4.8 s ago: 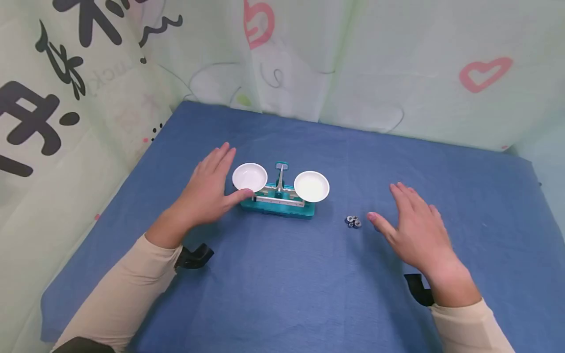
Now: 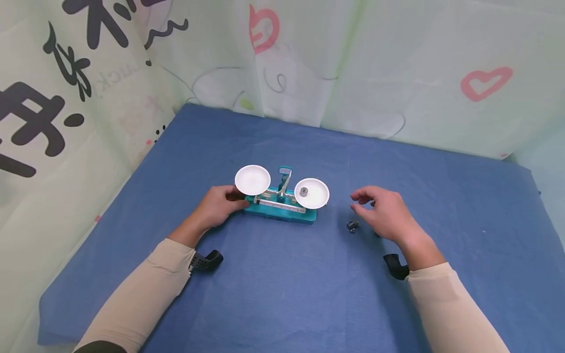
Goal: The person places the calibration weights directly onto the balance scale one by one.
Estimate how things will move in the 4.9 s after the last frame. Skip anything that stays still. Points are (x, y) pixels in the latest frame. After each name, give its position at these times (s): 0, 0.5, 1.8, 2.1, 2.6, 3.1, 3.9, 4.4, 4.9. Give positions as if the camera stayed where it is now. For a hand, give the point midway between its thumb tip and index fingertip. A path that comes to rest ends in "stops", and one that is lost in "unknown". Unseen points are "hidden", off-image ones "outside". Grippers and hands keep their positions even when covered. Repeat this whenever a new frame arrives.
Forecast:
small steel hex nut: (350, 225) (350, 225) (343, 192) (322, 185) (311, 186) stops
right hand: (358, 202) (361, 220) (349, 193) (329, 186) (317, 187) (320, 186) (357, 208) (358, 220) (357, 222)

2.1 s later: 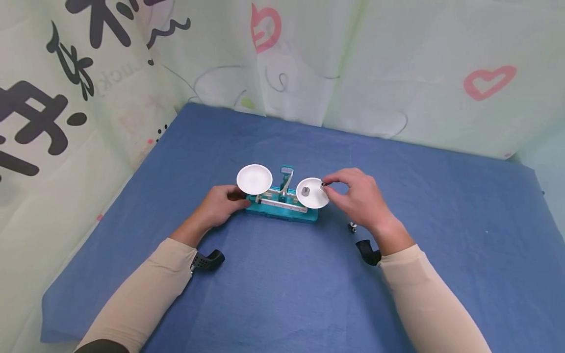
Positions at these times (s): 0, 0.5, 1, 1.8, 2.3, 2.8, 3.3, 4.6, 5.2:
small steel hex nut: (324, 184) (313, 186) stops
small steel hex nut: (351, 226) (351, 226) (351, 226) (351, 226) (351, 226) (353, 224) (352, 221) (317, 194) (309, 196)
right hand: (331, 186) (319, 186) (321, 186) (358, 208) (360, 220) (359, 221) (360, 220) (324, 196) (318, 198)

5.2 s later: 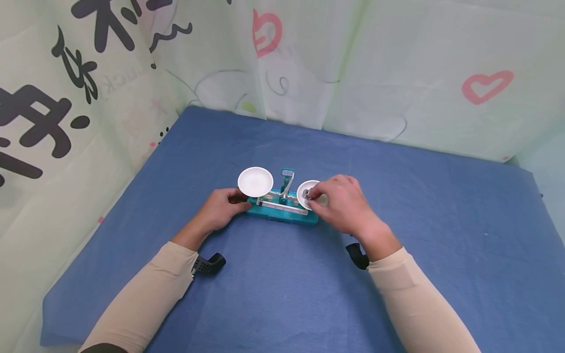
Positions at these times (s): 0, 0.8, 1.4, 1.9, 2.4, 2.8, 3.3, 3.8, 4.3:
small steel hex nut: (353, 233) (353, 233) (353, 233) (352, 231) (349, 217) (339, 201) (318, 194) (314, 196) (314, 198)
right hand: (318, 200) (357, 213) (358, 231) (357, 230) (356, 218) (346, 203) (326, 196) (322, 197) (329, 195)

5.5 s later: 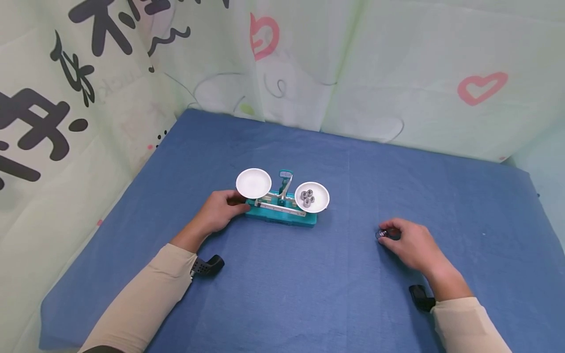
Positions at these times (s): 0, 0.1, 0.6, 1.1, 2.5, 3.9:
chrome calibration weight: (380, 233) (381, 233) (380, 225) (351, 197) (255, 175) (255, 183)
right hand: (385, 233) (386, 233) (382, 226) (355, 198) (258, 177) unknown

